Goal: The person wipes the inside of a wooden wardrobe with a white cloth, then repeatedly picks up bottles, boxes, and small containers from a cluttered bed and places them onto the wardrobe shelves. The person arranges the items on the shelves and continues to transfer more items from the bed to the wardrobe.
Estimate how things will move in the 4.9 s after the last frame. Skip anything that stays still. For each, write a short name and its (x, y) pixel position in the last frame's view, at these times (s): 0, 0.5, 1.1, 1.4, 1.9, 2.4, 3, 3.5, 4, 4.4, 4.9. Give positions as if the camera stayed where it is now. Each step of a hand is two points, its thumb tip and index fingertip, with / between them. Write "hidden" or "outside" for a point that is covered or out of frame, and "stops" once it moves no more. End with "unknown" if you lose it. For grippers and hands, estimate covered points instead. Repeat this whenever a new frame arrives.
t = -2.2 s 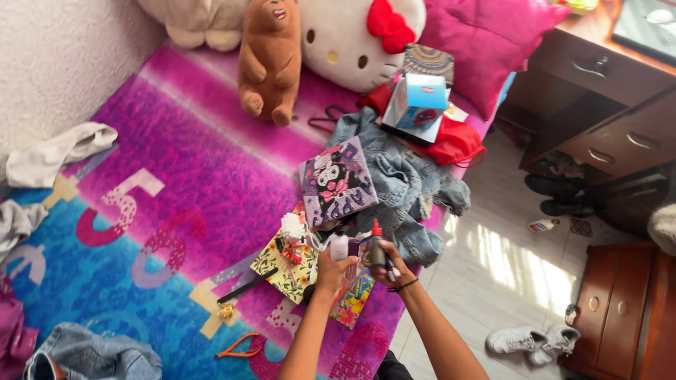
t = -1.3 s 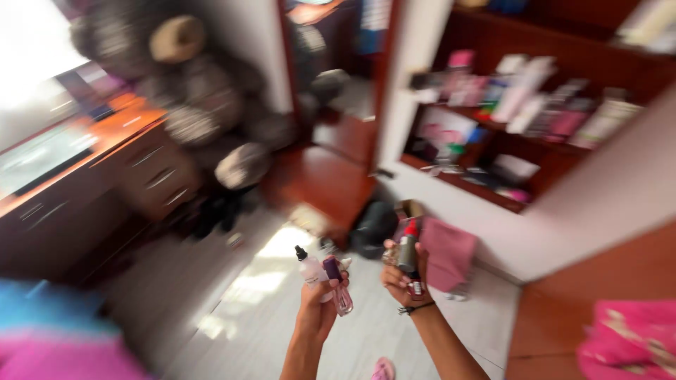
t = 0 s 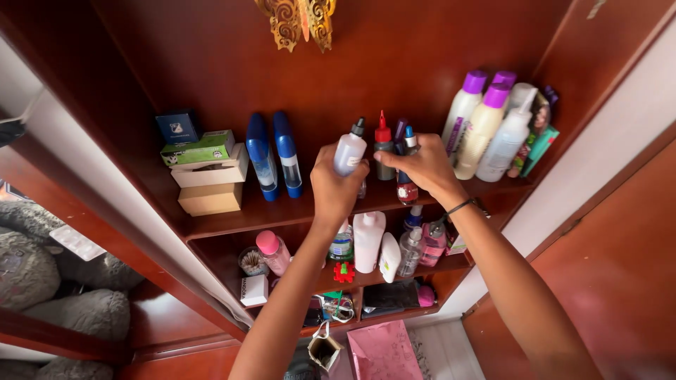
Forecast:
translucent white bottle with black nozzle cap: (350, 150) (346, 151) (340, 153) (344, 159) (353, 178) (342, 187) stops
grey bottle with red nozzle cap: (383, 151) (373, 164) (375, 165) (378, 164) (382, 166) (379, 195) stops
pink nail polish with wide purple cap: (361, 187) (361, 174) (358, 154) (363, 156) (363, 172) stops
slim yellowish nail polish with purple cap: (400, 135) (391, 146) (387, 150) (390, 151) (395, 151) (391, 166) (391, 166) (391, 166) (391, 166) (391, 166) (422, 162)
small clear bottle with blue cap: (410, 140) (404, 149) (402, 151) (404, 152) (410, 151) (432, 152) (489, 216) (432, 175) (435, 171) (442, 177) (442, 177)
red nail polish with dark blue cap: (407, 186) (408, 190) (411, 191) (411, 193) (414, 192) (415, 191) (421, 243) (409, 271) (404, 275) (404, 275) (398, 278)
left hand: (369, 164)/(350, 145) (369, 165)/(348, 145) (362, 166)/(344, 160) (364, 167)/(339, 159) (369, 185)/(341, 185) (371, 199)/(341, 189) (431, 256)/(441, 244) (417, 283)/(424, 282) (412, 294)/(422, 282) (411, 292)/(418, 293) (404, 294)/(412, 294)
right hand: (380, 154)/(396, 158) (372, 165)/(387, 162) (370, 177)/(379, 157) (371, 178)/(380, 153) (375, 176)/(383, 140) (386, 160)/(406, 132) (493, 196)/(472, 189) (414, 160)/(424, 150) (428, 159)/(452, 147) (382, 155)/(388, 141) (446, 139)/(432, 137)

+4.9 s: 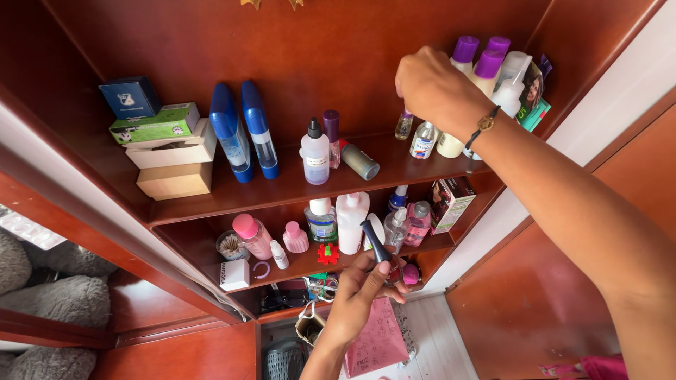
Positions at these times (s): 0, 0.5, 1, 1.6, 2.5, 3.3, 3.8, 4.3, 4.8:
translucent white bottle with black nozzle cap: (315, 154) (315, 154) (315, 154) (315, 154) (295, 122) (338, 121) stops
grey bottle with red nozzle cap: (358, 160) (358, 160) (358, 160) (358, 160) (358, 160) (358, 160) (374, 146) (375, 125) (359, 121)
pink nail polish with wide purple cap: (333, 138) (337, 138) (389, 116) (396, 117) hidden hidden (396, 110) stops
red nail polish with dark blue cap: (380, 249) (371, 249) (372, 253) (373, 255) (360, 253) (347, 254) (350, 248) (328, 235) (333, 230)
left hand: (386, 265)/(395, 264) (378, 264)/(388, 262) (380, 267)/(390, 263) (380, 268)/(389, 270) (367, 267)/(375, 266) (350, 264)/(361, 260) (356, 259)/(366, 257) (332, 243)/(343, 242) (341, 241)/(350, 234)
right hand: (432, 100)/(416, 97) (338, 123)/(326, 112) (401, 96)/(381, 100) (420, 93)/(392, 96) (278, 89)/(317, 103) (310, 83)/(369, 113) (371, 167)/(376, 150) (354, 147)/(383, 127) (365, 151)/(378, 133)

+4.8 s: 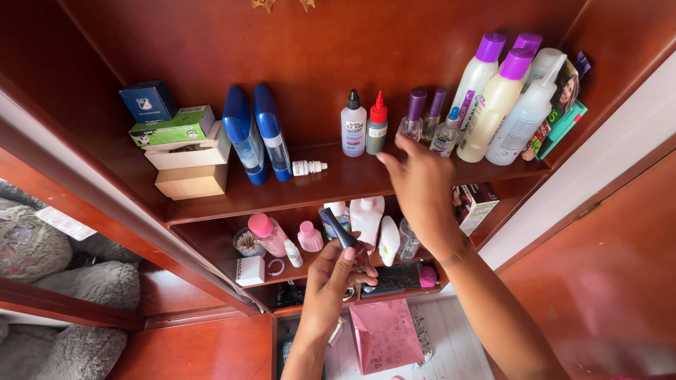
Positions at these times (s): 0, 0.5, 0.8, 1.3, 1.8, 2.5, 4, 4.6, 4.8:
red nail polish with dark blue cap: (344, 236) (399, 131) (393, 122) (394, 114) stops
tiny white dropper bottle: (308, 168) (308, 168) (308, 168) (321, 145) (339, 144) (334, 133) stops
white Pandora box: (250, 270) (250, 270) (250, 270) (250, 270) (250, 270) (250, 270) (258, 295) (252, 268) (230, 242)
small clear spray bottle with white top: (293, 253) (293, 253) (293, 253) (293, 253) (293, 253) (293, 253) (286, 286) (274, 275) (251, 254)
left hand: (351, 250)/(362, 242) (341, 180)/(336, 159) (281, 202)/(298, 177) (324, 157)/(315, 145) (348, 155)/(328, 154) (344, 172)/(333, 188) (273, 303)/(259, 288) (254, 289)/(198, 265) (232, 263)/(168, 243)
right hand: (381, 157)/(396, 139) (404, 101)/(401, 97) (393, 97)/(393, 97) (413, 104)/(415, 77) (548, 284)/(553, 258) (536, 300)/(511, 291) (274, 298)/(293, 315) (259, 290)/(261, 255) (236, 267)/(241, 225)

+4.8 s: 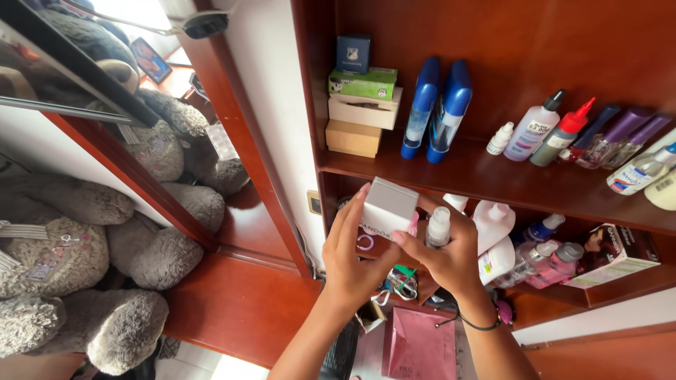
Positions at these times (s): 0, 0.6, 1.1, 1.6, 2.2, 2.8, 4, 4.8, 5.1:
white Pandora box: (389, 209) (389, 167) (435, 167) (459, 157) (474, 142) stops
small clear spray bottle with white top: (438, 228) (431, 192) (477, 191) (498, 164) (504, 139) (386, 209) (483, 326) outside outside
pink bottle with wide pink cap: (382, 209) (382, 209) (382, 209) (382, 209) (382, 209) (373, 204) (453, 313) (337, 373) outside
round jar of cotton swabs: (349, 213) (349, 213) (349, 213) (349, 213) (349, 213) (349, 213) (355, 209) outside outside
small lilac open hoop: (364, 242) (364, 242) (364, 242) (364, 242) (364, 242) (364, 241) hidden outside outside
left hand: (399, 229)/(363, 191) (398, 187)/(365, 166) (437, 190)/(408, 167) (465, 213)/(440, 187) (345, 231)/(340, 228) (365, 238)/(357, 230) (362, 228)/(354, 227) outside outside
right hand: (395, 234)/(409, 198) (400, 189)/(413, 169) (435, 188)/(459, 166) (474, 167)/(494, 143) (481, 149)/(504, 124) (366, 216)/(395, 195) (444, 325)/(466, 319) outside/(354, 364) outside

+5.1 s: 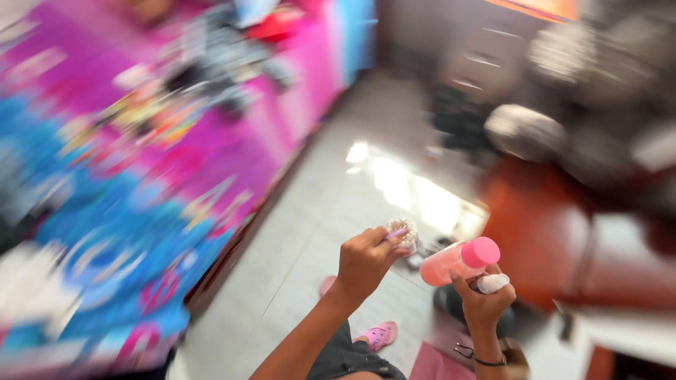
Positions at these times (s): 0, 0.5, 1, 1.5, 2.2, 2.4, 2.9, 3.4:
small clear spray bottle with white top: (490, 283) (251, 236) (169, 200) (188, 203) hidden hidden hidden hidden
pink bottle with wide pink cap: (459, 262) (223, 237) (153, 207) (174, 192) hidden hidden hidden hidden
round jar of cotton swabs: (400, 234) (156, 256) (146, 218) (156, 212) hidden hidden hidden hidden
small lilac open hoop: (397, 233) (280, 236) (198, 237) (137, 238) hidden hidden hidden hidden
left hand: (409, 247)/(403, 235) (175, 262)/(164, 267) (158, 221)/(154, 221) (153, 243)/(139, 232) (248, 250)/(250, 220) (319, 304)/(330, 270) outside outside
right hand: (451, 270)/(470, 284) (227, 245)/(245, 237) (150, 225)/(157, 197) (191, 219)/(191, 184) (290, 286)/(312, 275) outside outside outside

